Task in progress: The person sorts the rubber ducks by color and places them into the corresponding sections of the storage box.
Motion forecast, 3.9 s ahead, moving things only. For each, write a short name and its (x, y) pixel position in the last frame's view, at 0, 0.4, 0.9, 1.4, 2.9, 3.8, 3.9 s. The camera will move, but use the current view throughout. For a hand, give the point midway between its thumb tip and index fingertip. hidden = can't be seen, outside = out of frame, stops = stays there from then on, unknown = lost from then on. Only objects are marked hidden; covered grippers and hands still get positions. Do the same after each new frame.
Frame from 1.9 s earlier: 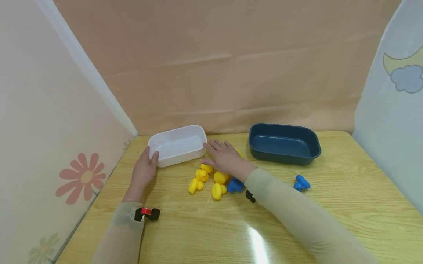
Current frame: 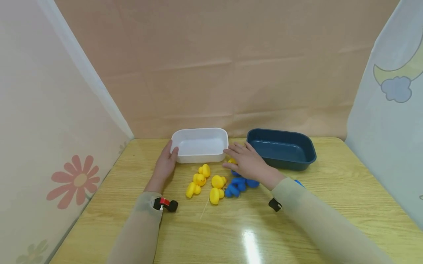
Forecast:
right hand: (227, 160) (229, 160) (237, 156) (241, 156) (240, 161) (242, 158) (243, 157)

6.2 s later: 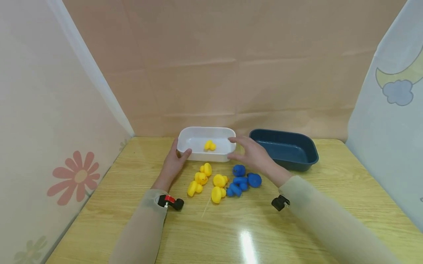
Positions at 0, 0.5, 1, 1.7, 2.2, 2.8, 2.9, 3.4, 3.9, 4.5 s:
yellow rubber duck: (220, 180) (220, 180) (220, 180) (220, 180) (221, 181) (219, 176) (220, 173) (221, 158) (224, 145) (226, 135)
right hand: (232, 149) (226, 165) (221, 177) (221, 180) (222, 180) (221, 176) (221, 173) (223, 159) (226, 145) (227, 135)

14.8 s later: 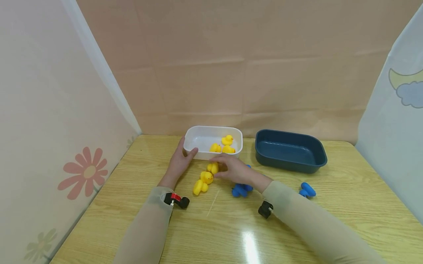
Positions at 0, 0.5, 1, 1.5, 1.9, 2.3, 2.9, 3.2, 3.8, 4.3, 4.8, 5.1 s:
yellow rubber duck: (213, 168) (214, 169) (214, 166) (217, 158) (219, 151) (221, 145) (221, 141) (219, 151) stops
right hand: (214, 169) (215, 170) (216, 169) (219, 160) (221, 153) (223, 146) (223, 141) (224, 140) (220, 148) (212, 161) (208, 173) (208, 175)

